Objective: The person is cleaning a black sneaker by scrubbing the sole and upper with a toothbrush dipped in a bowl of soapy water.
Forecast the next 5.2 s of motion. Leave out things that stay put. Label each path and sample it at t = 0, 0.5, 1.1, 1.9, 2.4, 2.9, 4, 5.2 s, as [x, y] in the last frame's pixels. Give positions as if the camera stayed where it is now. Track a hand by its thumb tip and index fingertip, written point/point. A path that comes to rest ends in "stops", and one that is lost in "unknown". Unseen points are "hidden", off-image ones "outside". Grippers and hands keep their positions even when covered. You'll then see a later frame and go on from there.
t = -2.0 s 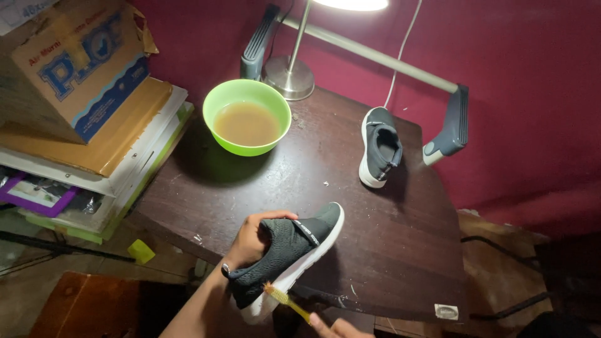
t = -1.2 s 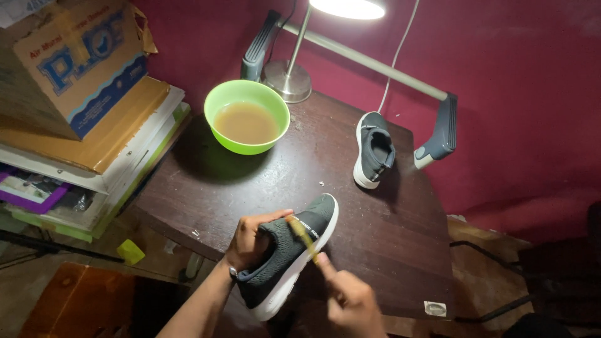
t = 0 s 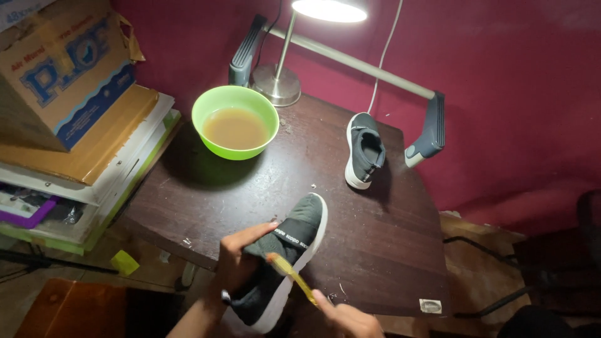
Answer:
black sneaker with white sole: [280, 258] [291, 260] [295, 260] stops
yellow toothbrush: [300, 281] [348, 243] [324, 243] [330, 219] [321, 226] [304, 247] [342, 247] [320, 255]
left hand: [262, 244]/[274, 227] [278, 265]/[293, 247] [276, 257]/[303, 243] [285, 244]/[300, 245] [287, 245]/[295, 254] [283, 251]/[298, 250] [275, 261]/[290, 253] [284, 251]/[280, 270]
right hand: [328, 311]/[315, 289] [375, 288]/[355, 257] [357, 282]/[338, 245] [346, 267]/[328, 234] [334, 262]/[323, 236] [353, 268]/[320, 247] [373, 281]/[353, 252] [364, 291]/[336, 260]

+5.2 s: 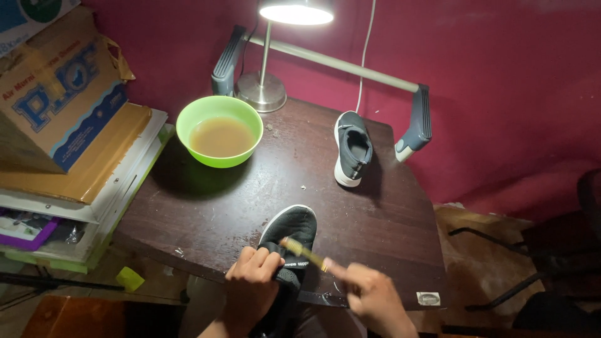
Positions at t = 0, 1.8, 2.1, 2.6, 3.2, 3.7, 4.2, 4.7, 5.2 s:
black sneaker with white sole: [285, 266] [285, 262] [299, 268] [304, 275] [307, 262] [307, 259] [305, 255] [298, 252] [295, 248]
yellow toothbrush: [311, 256] [314, 306] [325, 276] hidden hidden hidden [337, 285] [341, 269] [349, 262]
left hand: [272, 254]/[269, 273] [293, 256]/[297, 245] [316, 271]/[308, 260] [279, 297]/[297, 222] [288, 280]/[287, 231] [288, 274]/[285, 230] [282, 272]/[278, 226] [278, 265]/[270, 224] [275, 266]/[266, 224]
right hand: [357, 289]/[326, 259] [342, 337]/[329, 307] [336, 299]/[328, 277] [328, 287]/[328, 297] [337, 271]/[331, 281] [336, 280]/[342, 286] [357, 284]/[341, 272] [366, 278]/[352, 263] [374, 286]/[356, 272]

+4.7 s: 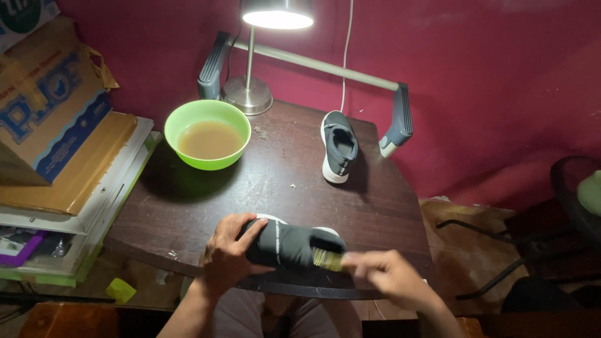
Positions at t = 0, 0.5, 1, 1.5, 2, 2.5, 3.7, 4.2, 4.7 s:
black sneaker with white sole: [292, 247] [289, 244] [289, 245] [288, 243] [289, 244] [289, 243] [290, 237] [283, 233] [286, 238]
yellow toothbrush: [334, 261] [341, 254] [332, 278] [339, 260] [324, 265] hidden [327, 233] [333, 227] [313, 227]
right hand: [358, 268]/[345, 255] [366, 275]/[348, 263] [365, 278]/[345, 265] [370, 274]/[348, 259] [346, 278]/[326, 259] [328, 258]/[310, 250] [357, 246]/[335, 241] [371, 243]/[346, 230] [340, 232]/[312, 229]

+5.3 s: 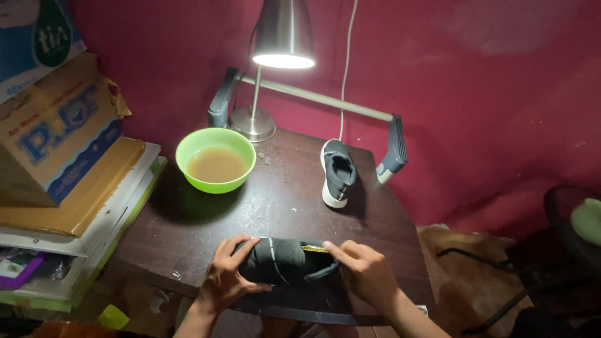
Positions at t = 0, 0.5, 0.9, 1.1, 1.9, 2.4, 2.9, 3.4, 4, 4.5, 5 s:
black sneaker with white sole: [285, 261] [285, 260] [288, 255] [289, 255] [298, 262] [295, 264] [294, 262] [300, 267] stops
yellow toothbrush: [318, 249] [333, 254] [355, 259] [353, 264] [335, 303] hidden hidden hidden hidden hidden [334, 289]
left hand: [275, 286]/[257, 239] [273, 284]/[257, 240] [269, 275]/[260, 242] [269, 274]/[262, 240] [274, 273]/[271, 245] [263, 283]/[275, 249] [267, 277]/[270, 251] [274, 281]/[275, 252] [281, 287]/[265, 250] [281, 286]/[263, 248] [277, 284]/[268, 252]
right hand: [348, 260]/[325, 246] [379, 281]/[346, 253] [385, 291]/[366, 261] [381, 298]/[366, 265] [355, 309]/[334, 303] [337, 291]/[316, 279] [322, 281]/[325, 286] [324, 291]/[344, 293] [326, 278]/[344, 287] [328, 277]/[345, 286] [343, 280]/[333, 284]

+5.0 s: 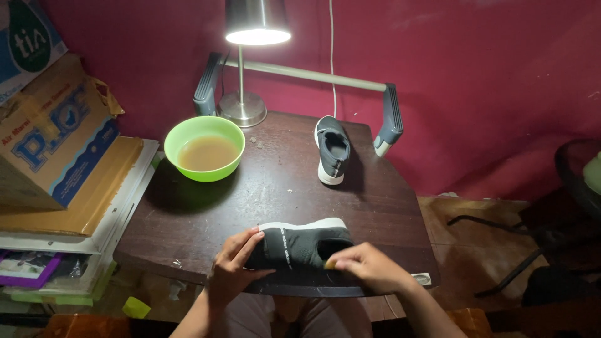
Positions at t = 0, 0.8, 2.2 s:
yellow toothbrush: [331, 265] [339, 249] [343, 245]
right hand: [339, 256]/[329, 260] [362, 258]/[346, 251] [356, 247]/[342, 250]

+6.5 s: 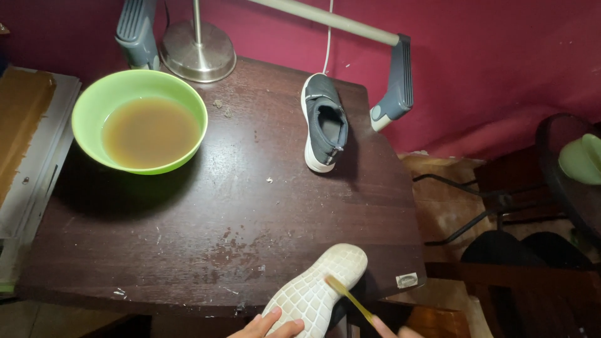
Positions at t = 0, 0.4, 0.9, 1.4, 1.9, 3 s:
yellow toothbrush: [356, 302] [385, 311] [387, 298] [379, 290] [375, 287] [375, 284]
right hand: [377, 325]/[355, 295] outside/[385, 306] outside/[408, 315] [428, 335]/[397, 301] outside/[398, 302] [423, 335]/[394, 296]

